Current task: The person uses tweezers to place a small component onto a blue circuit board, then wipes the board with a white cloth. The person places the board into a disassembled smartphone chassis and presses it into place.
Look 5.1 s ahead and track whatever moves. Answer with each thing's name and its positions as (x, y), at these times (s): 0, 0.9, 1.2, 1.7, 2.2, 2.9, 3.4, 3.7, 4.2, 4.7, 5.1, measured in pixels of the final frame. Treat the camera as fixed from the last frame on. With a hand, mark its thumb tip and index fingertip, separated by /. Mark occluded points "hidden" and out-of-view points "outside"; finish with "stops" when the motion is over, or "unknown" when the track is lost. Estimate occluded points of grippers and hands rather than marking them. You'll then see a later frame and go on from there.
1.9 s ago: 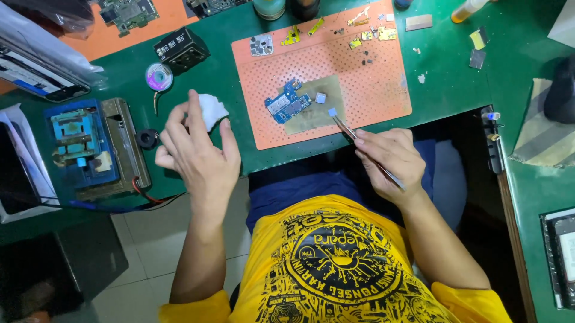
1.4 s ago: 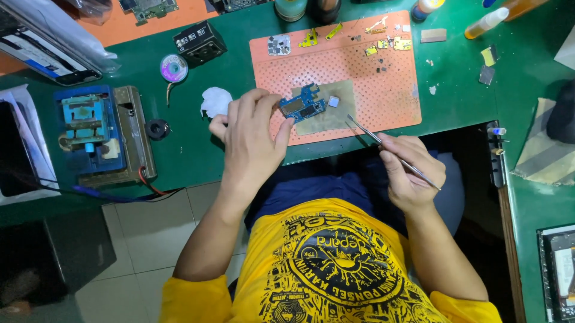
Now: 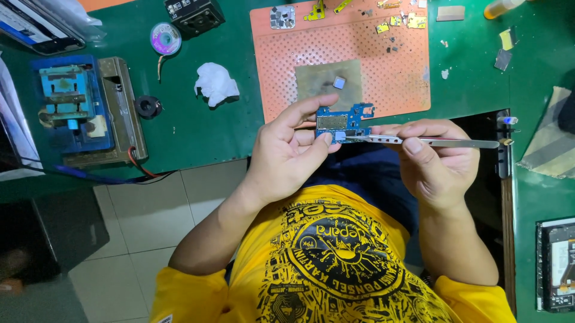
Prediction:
blue circuit board: (343, 124) (345, 127) (345, 128) (348, 129) (359, 132) (360, 135) (356, 136) stops
metal tweezers: (422, 142) (423, 144) (424, 145) (453, 156) (410, 156) (399, 145) (402, 144) (399, 146) (403, 145) (409, 142) (410, 146)
small light blue square pad: (340, 136) (342, 139) (342, 140) (345, 141) (355, 145) (353, 147) (351, 148) (352, 149) (354, 150) (355, 151) (356, 154)
left hand: (332, 138)/(333, 101) (341, 142)/(337, 103) (341, 144)/(337, 105) (344, 143)/(338, 105) (346, 143)/(349, 107) (342, 148)/(350, 111) (340, 149)/(341, 108) (344, 150)/(344, 109) (344, 151)/(346, 110) (344, 150)/(344, 108) (355, 159)/(339, 98)
right hand: (409, 144)/(405, 135) (409, 147)/(405, 137) (411, 147)/(407, 138) (442, 157)/(438, 151) (376, 154)/(389, 128) (358, 149)/(376, 139) (365, 151)/(374, 135) (357, 150)/(369, 136) (360, 155)/(376, 136) (381, 145)/(376, 133) (375, 146)/(376, 138)

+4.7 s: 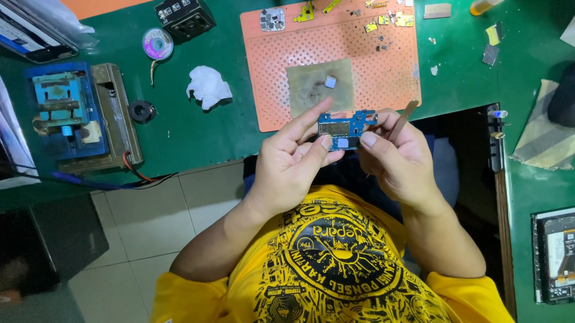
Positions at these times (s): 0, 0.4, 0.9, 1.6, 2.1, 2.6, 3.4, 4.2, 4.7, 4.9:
blue circuit board: (346, 130) (344, 132) (343, 132) (347, 134) (346, 136) (349, 141) (351, 144) (359, 143) stops
metal tweezers: (394, 133) (396, 137) (391, 142) (391, 141) (397, 144) (401, 150) (400, 153) (442, 177) (438, 168) (437, 168)
small light blue square pad: (342, 143) (343, 146) (342, 146) (342, 147) (343, 147) (347, 152) (349, 155) stops
left hand: (330, 142)/(329, 101) (341, 150)/(323, 91) (336, 145)/(333, 107) (341, 150)/(339, 114) (345, 156)/(335, 109) (337, 146)/(340, 113) (335, 151)/(342, 116) (352, 163)/(348, 117) (350, 165)/(346, 122) (349, 166)/(345, 122)
right hand: (368, 137)/(362, 125) (362, 138)/(363, 131) (348, 156)/(359, 127) (350, 151)/(360, 135) (364, 146)/(363, 133) (367, 151)/(366, 139) (371, 155)/(368, 140) (427, 187)/(438, 175) (414, 173)/(424, 164) (411, 172)/(422, 164)

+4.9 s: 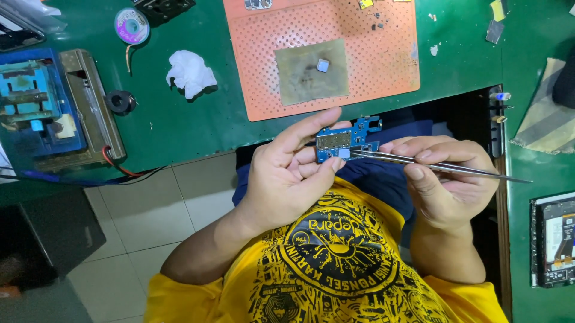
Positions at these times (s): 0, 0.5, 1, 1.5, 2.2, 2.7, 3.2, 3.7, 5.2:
blue circuit board: (348, 140) (346, 139) (344, 139) (344, 141) (342, 140) (336, 137) (335, 144) stops
metal tweezers: (440, 167) (436, 168) (406, 213) (405, 214) (406, 216) (403, 210) (400, 210) (402, 211) (423, 219)
left hand: (340, 165)/(335, 115) (339, 163)/(334, 114) (332, 162)/(329, 112) (332, 164)/(331, 116) (326, 153)/(325, 125) (327, 150)/(326, 113) (328, 151)/(329, 118) (331, 152)/(332, 118) (340, 162)/(334, 124)
right hand: (410, 171)/(424, 161) (406, 172)/(417, 163) (397, 220)/(386, 208) (390, 217)/(383, 209) (390, 218)/(385, 212) (388, 214)/(382, 208) (391, 217)/(379, 208) (390, 217)/(382, 208) (404, 221)/(403, 216)

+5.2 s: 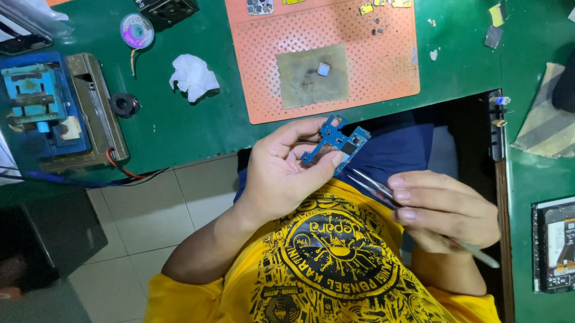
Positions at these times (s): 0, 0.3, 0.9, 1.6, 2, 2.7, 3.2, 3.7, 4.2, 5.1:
blue circuit board: (336, 144) (349, 146) (363, 149) (363, 150) (362, 150) (361, 151) (361, 150) (377, 155) (401, 202) outside
metal tweezers: (420, 217) (454, 163) (404, 142) (410, 156) (410, 156) (407, 156) (414, 153) (513, 117) outside outside
small light blue square pad: hidden (356, 155) (367, 158) hidden hidden (364, 160) (364, 159) (382, 185) (404, 215) outside
left hand: (338, 160)/(333, 124) (347, 157)/(341, 124) (349, 149)/(356, 127) (352, 156)/(355, 133) (350, 157)/(357, 134) (346, 153)/(351, 130) (348, 150)/(352, 127) (388, 171)/(375, 132) (387, 213)/(389, 173) outside
right hand: (402, 220)/(400, 214) (435, 163)/(419, 139) (380, 149)/(359, 138) (364, 155)/(364, 155) (359, 154)/(361, 155) (370, 159)/(365, 161) (402, 154)/(383, 148) (522, 124)/(525, 104) outside outside

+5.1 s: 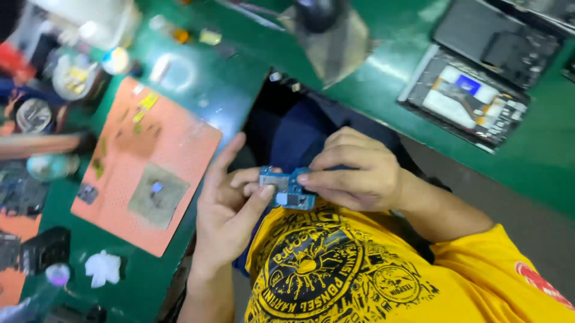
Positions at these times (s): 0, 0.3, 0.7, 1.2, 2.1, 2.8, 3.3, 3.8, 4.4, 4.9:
blue circuit board: (287, 188) (400, 142) (516, 89) outside outside outside outside outside outside outside
small light blue square pad: (281, 198) (388, 146) (505, 87) outside outside outside outside outside outside outside
left hand: (270, 191)/(242, 139) (375, 132)/(347, 74) (509, 141)/(472, 29) (544, 86)/outside outside/(433, 4) outside outside outside outside outside
right hand: (314, 191)/(299, 178) (444, 139)/(406, 130) (537, 89)/(539, 91) outside outside outside outside outside outside (573, 6)/outside

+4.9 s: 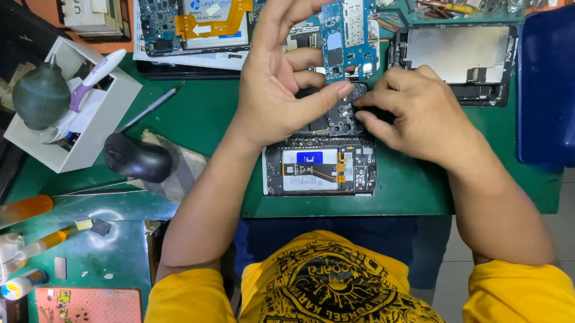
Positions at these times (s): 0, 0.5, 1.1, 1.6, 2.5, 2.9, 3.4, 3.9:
blue circuit board: (349, 40) (362, 56) (379, 87) (380, 89) (381, 98) stops
small light blue square pad: (334, 41) (347, 56) (366, 82) (367, 86) (369, 93) stops
left hand: (348, 86)/outside (357, 99)/outside (368, 125)/(358, 8) (369, 128)/(361, 11) (371, 141)/(361, 17) (371, 140)/(356, 29) (371, 138)/(359, 30) (373, 145)/(362, 24)
right hand: (360, 115)/(357, 102) (383, 83)/(388, 84) (399, 80)/(393, 72) (399, 83)/(396, 76) (400, 96)/(397, 84) (404, 89)/(397, 85) (406, 89)/(400, 84) (401, 96)/(400, 83)

